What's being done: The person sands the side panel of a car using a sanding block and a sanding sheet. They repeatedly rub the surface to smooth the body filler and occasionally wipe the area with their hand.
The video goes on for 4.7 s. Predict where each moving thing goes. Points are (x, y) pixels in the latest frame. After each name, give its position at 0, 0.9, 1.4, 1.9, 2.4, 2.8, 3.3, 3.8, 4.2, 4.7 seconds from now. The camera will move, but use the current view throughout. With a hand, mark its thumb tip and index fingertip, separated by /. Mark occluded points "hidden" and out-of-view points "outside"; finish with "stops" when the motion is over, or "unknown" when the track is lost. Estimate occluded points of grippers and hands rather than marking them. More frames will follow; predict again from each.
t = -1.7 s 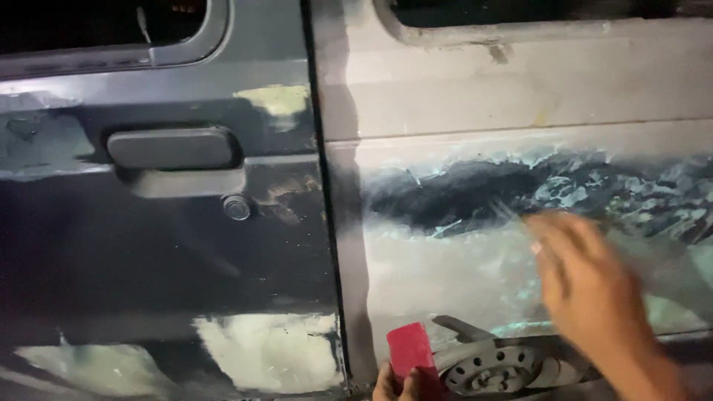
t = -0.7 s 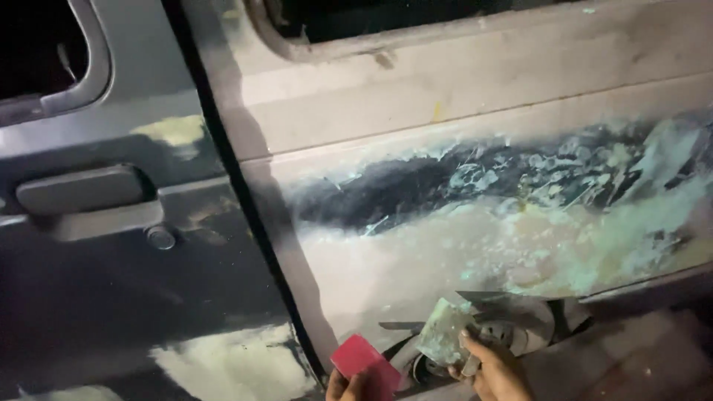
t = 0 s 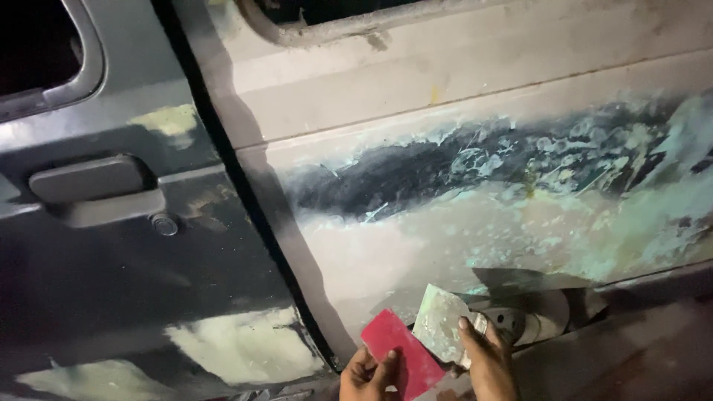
red plastic spreader: (402, 353) (368, 337) (400, 353) (407, 365) (383, 338) (382, 339) (364, 340) (388, 343) (401, 348) (410, 358)
putty-stained metal scraper: (448, 324) (455, 335) (449, 338) (460, 334) (450, 339) (452, 335) (438, 339) (446, 338) (457, 334) (462, 330)
left hand: (395, 347)/(396, 349) (365, 344)/(360, 329) (408, 362)/(391, 378) (394, 372)/(397, 368) (380, 346)/(372, 336) (381, 344)/(370, 336) (371, 351)/(357, 338) (395, 355)/(369, 343) (403, 352)/(397, 341) (414, 360)/(410, 338)
right hand: (464, 319)/(461, 319) (471, 365)/(467, 318) (465, 351)/(463, 320) (477, 356)/(470, 314) (452, 319)/(434, 344) (469, 354)/(468, 322) (466, 326)/(456, 341) (476, 327)/(464, 337) (484, 319)/(477, 328) (481, 316)/(473, 332)

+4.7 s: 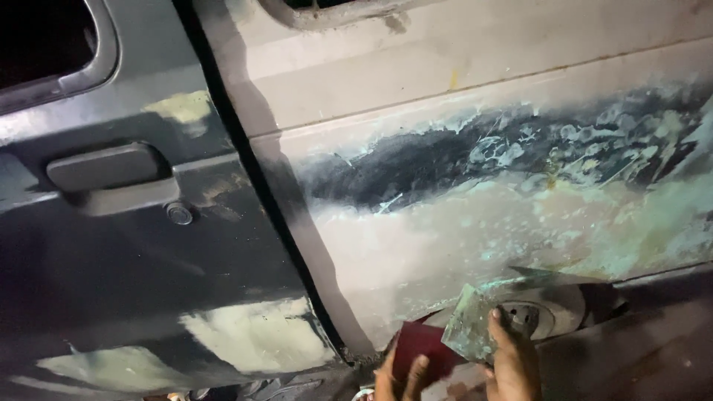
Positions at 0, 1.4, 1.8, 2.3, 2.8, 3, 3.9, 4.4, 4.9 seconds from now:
red plastic spreader: (423, 351) hidden (404, 347) (421, 353) (419, 354) (410, 348) (395, 337) (397, 344) (405, 343)
putty-stained metal scraper: (476, 324) (469, 322) (488, 309) (471, 319) (459, 331) (454, 350) (460, 350) stops
left hand: (427, 352)/(423, 331) (436, 377)/(429, 367) (402, 347)/(405, 349) (415, 338)/(420, 355) (412, 339)/(412, 360) (402, 336)/(404, 358) (402, 338)/(402, 335) (409, 344)/(410, 335) (415, 344)/(414, 350)
right hand: (496, 310)/(487, 326) (490, 302)/(509, 306) (515, 309)/(505, 303) (489, 311)/(491, 315) (471, 319)/(468, 316) (458, 328)/(456, 325) (466, 319)/(471, 321) (458, 374)/(459, 330) (471, 350)/(459, 329)

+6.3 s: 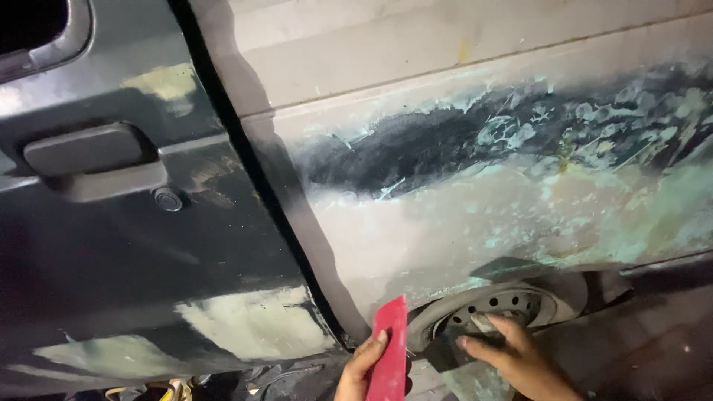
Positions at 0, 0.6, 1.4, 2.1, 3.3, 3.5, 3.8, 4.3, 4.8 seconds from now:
red plastic spreader: (389, 351) (385, 335) (399, 354) (383, 338) (401, 341) (361, 323) (397, 325) (398, 334) (387, 330)
putty-stained metal scraper: (468, 365) (456, 319) (466, 348) (441, 372) (417, 333) (455, 322) (494, 293) (543, 115) (395, 191)
left hand: (387, 333)/(399, 339) (389, 332)/(394, 327) (401, 343)/(406, 357) (383, 340)/(387, 334) (399, 346)/(404, 330) (357, 330)/(356, 325) (388, 335)/(394, 330) (395, 332)/(395, 338) (382, 330)/(384, 331)
right hand: (462, 335)/(469, 330) (466, 318)/(462, 322) (471, 318)/(473, 319) (443, 360)/(446, 338) (449, 356)/(423, 333) (464, 330)/(457, 315) (505, 307)/(506, 285) (550, 130)/(555, 92) (403, 230)/(381, 191)

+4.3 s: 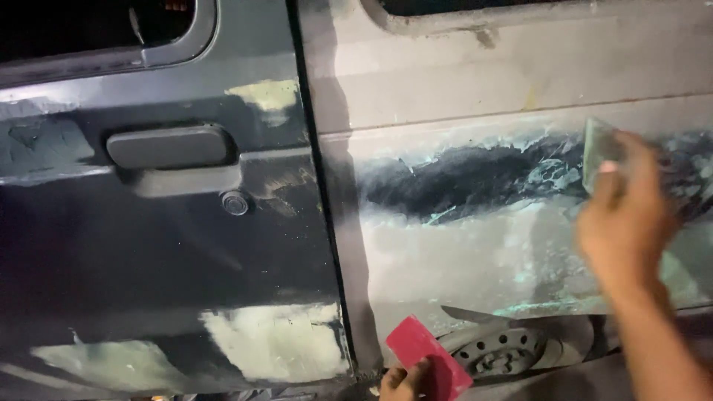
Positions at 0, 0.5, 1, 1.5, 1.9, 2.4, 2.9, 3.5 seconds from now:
red plastic spreader: (428, 359) (413, 354) (394, 352) (370, 353) (330, 393) outside outside outside
putty-stained metal scraper: (604, 158) (452, 214) (470, 339) (499, 374) (527, 346) outside outside outside
left hand: (426, 357)/(423, 364) (409, 354)/(409, 355) (390, 352)/(389, 352) (365, 351)/(366, 352) outside/(330, 390) outside outside outside
right hand: (611, 172)/(617, 139) (454, 253)/(440, 213) (479, 346)/(472, 325) (516, 354)/(503, 335) (554, 374)/(541, 352) outside outside outside

